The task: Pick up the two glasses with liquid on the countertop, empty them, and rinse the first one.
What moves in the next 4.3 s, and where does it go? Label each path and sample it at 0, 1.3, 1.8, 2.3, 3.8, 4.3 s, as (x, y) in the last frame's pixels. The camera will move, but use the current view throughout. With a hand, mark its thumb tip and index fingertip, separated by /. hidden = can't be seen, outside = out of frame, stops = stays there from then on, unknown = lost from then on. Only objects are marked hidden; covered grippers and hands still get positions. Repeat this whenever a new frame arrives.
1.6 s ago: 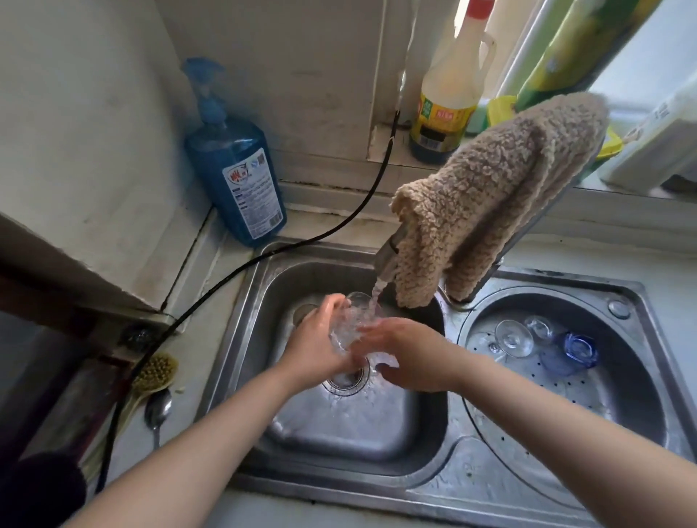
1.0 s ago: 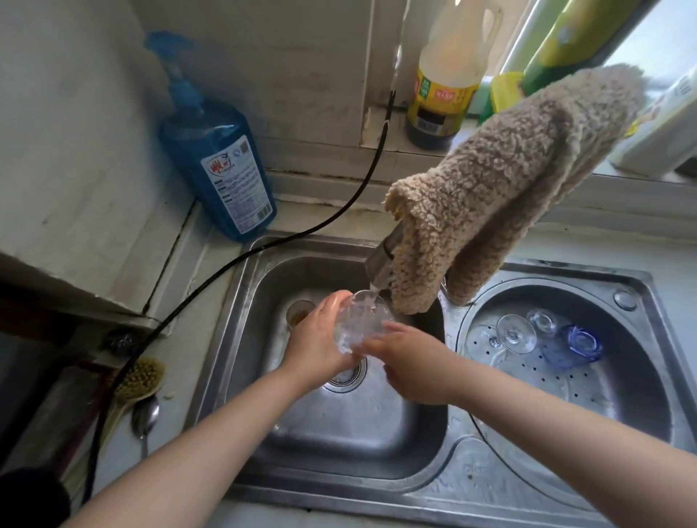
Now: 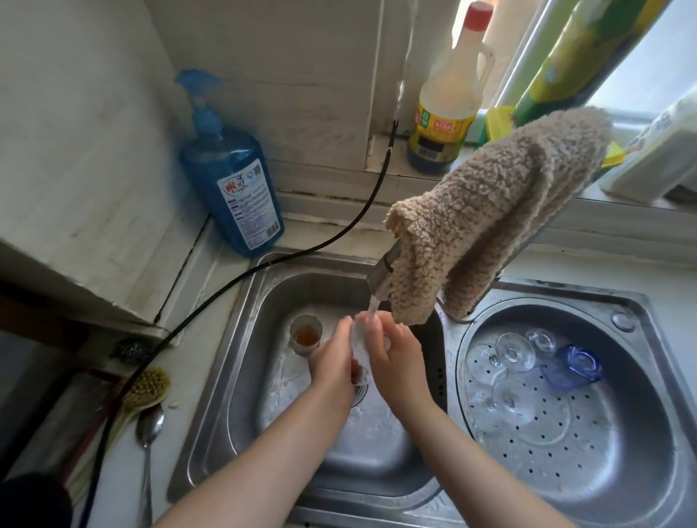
clear drinking glass: (360, 343) (371, 352) (361, 358) (370, 346) (360, 330) (357, 343)
left hand: (357, 312)/(365, 333) (353, 285)/(358, 322) (353, 311)/(380, 332) (402, 368)/(353, 300) (385, 358)/(360, 310) (379, 371)/(365, 301)
right hand: (371, 317)/(362, 339) (361, 317)/(342, 341) (364, 319)/(356, 336) (362, 308)/(365, 325) (336, 330)/(350, 349) (337, 331)/(329, 344)

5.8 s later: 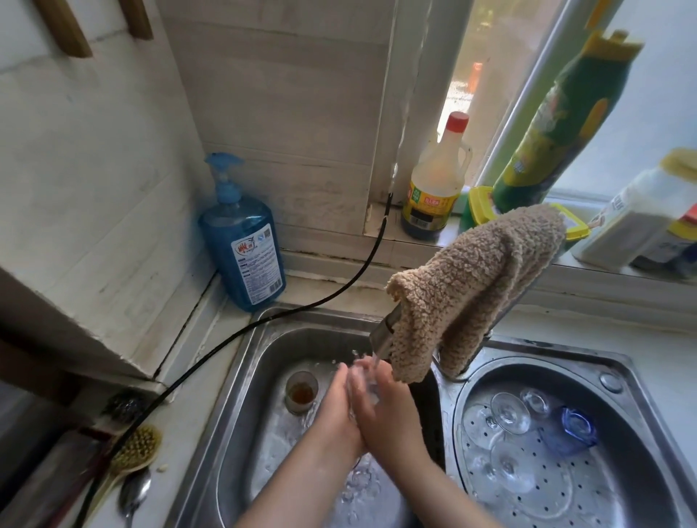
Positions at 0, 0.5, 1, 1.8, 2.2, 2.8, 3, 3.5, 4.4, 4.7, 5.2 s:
clear drinking glass: hidden hidden (366, 401) (362, 396) (357, 397) (363, 394) (365, 398) (364, 387) (350, 401) (361, 398) (375, 404)

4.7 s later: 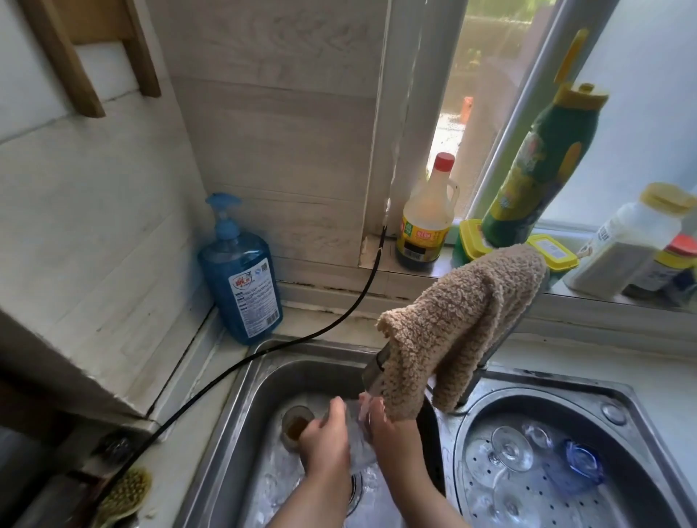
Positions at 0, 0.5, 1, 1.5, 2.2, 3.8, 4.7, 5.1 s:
clear drinking glass: (357, 435) (370, 442) (374, 449) (368, 448) (355, 415) (364, 438) (346, 442) (345, 435)
left hand: (338, 402)/(350, 422) (356, 396)/(339, 422) (361, 390)/(352, 425) (365, 436)/(384, 437) (344, 394)/(353, 390) (369, 405)/(364, 408) (339, 397)/(345, 417) unknown
right hand: (396, 401)/(367, 400) (405, 372)/(395, 389) (371, 412)/(355, 428) (380, 411)/(363, 411) (342, 472)/(328, 433) (371, 407)/(377, 421) (348, 406)/(341, 408) (328, 419)/(326, 421)

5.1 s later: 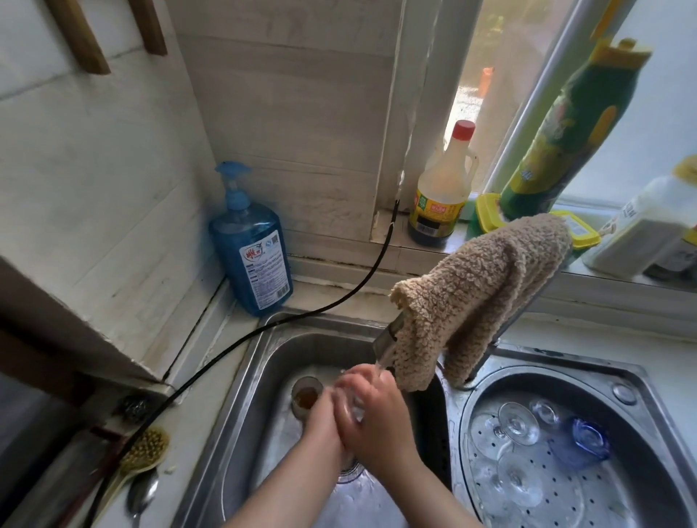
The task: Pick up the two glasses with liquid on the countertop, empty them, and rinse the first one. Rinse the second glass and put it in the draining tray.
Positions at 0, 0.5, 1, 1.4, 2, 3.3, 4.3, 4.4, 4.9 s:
clear drinking glass: (354, 405) (379, 413) (375, 411) (371, 411) (370, 410) (455, 490) (551, 465) stops
right hand: (337, 389)/(335, 391) (368, 380)/(368, 388) (390, 380)/(379, 366) (356, 421)/(353, 396) (366, 452)/(353, 425) (420, 526)/(445, 460) (524, 468)/(553, 444) (530, 459)/(560, 439) (347, 421)/(350, 421)

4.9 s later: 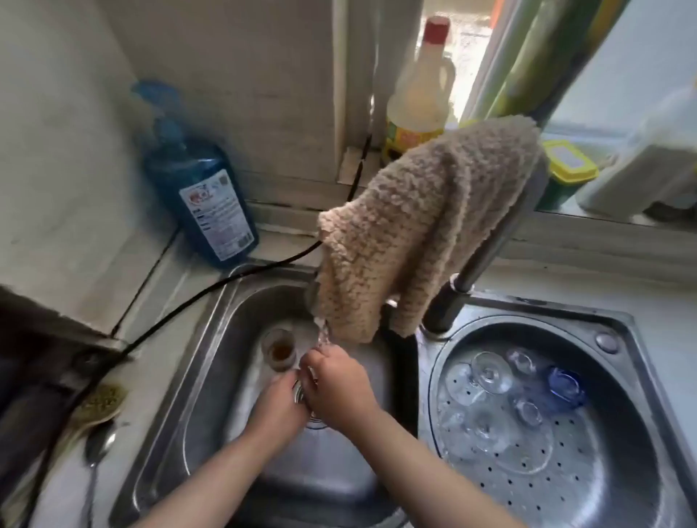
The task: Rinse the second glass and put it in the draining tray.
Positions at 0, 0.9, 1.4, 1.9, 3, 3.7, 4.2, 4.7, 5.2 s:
small clear glass tumbler: (280, 349) (300, 358) (318, 358) (301, 340) (319, 350) (320, 352) (319, 359) (307, 363) (319, 383)
left hand: (310, 396)/(311, 383) (291, 410)/(262, 353) (327, 394)/(315, 354) (302, 384)/(299, 333) (315, 388)/(323, 336) (316, 382)/(320, 340) (311, 395)/(313, 347) (330, 382)/(318, 360) (303, 346)/(336, 368)
right hand: (300, 373)/(306, 372) (303, 366)/(302, 366) (305, 378)/(304, 356) (310, 359)/(307, 348) (337, 369)/(322, 356) (332, 375)/(305, 365) (351, 380)/(330, 375) (295, 338)/(326, 358) (330, 326)/(332, 321)

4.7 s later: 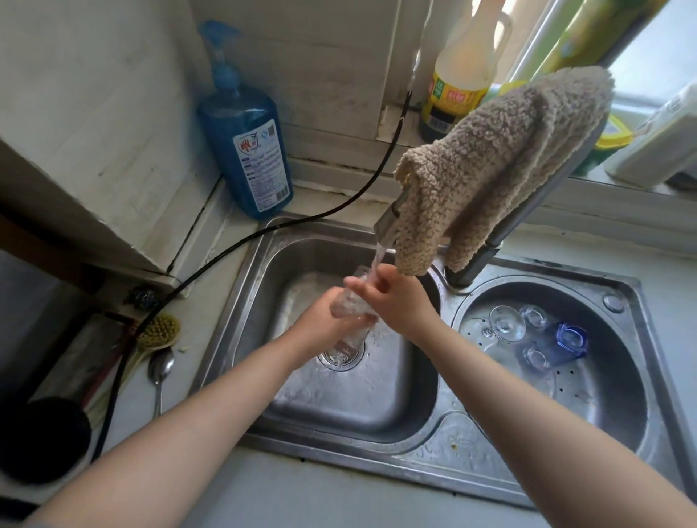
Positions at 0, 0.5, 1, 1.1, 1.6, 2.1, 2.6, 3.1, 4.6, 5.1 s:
small clear glass tumbler: (353, 305) (360, 324) (356, 312) (355, 318) (355, 305) (356, 303) (351, 298) (353, 308) (361, 309) (366, 316)
left hand: (381, 317)/(364, 301) (356, 286)/(379, 310) (351, 271)/(387, 294) (354, 274)/(389, 297) (375, 330)/(360, 290) (350, 324)/(368, 293) (348, 326)/(364, 284) (353, 316)/(360, 284) (363, 261)/(388, 288) unknown
right hand: (348, 279)/(376, 297) (377, 271)/(375, 270) (355, 266)/(357, 269) (355, 269)/(374, 288) (336, 279)/(350, 286) (381, 313)/(343, 308) (380, 306)/(352, 306) (340, 308)/(330, 302) (356, 269)/(344, 278) (369, 250)/(375, 255)

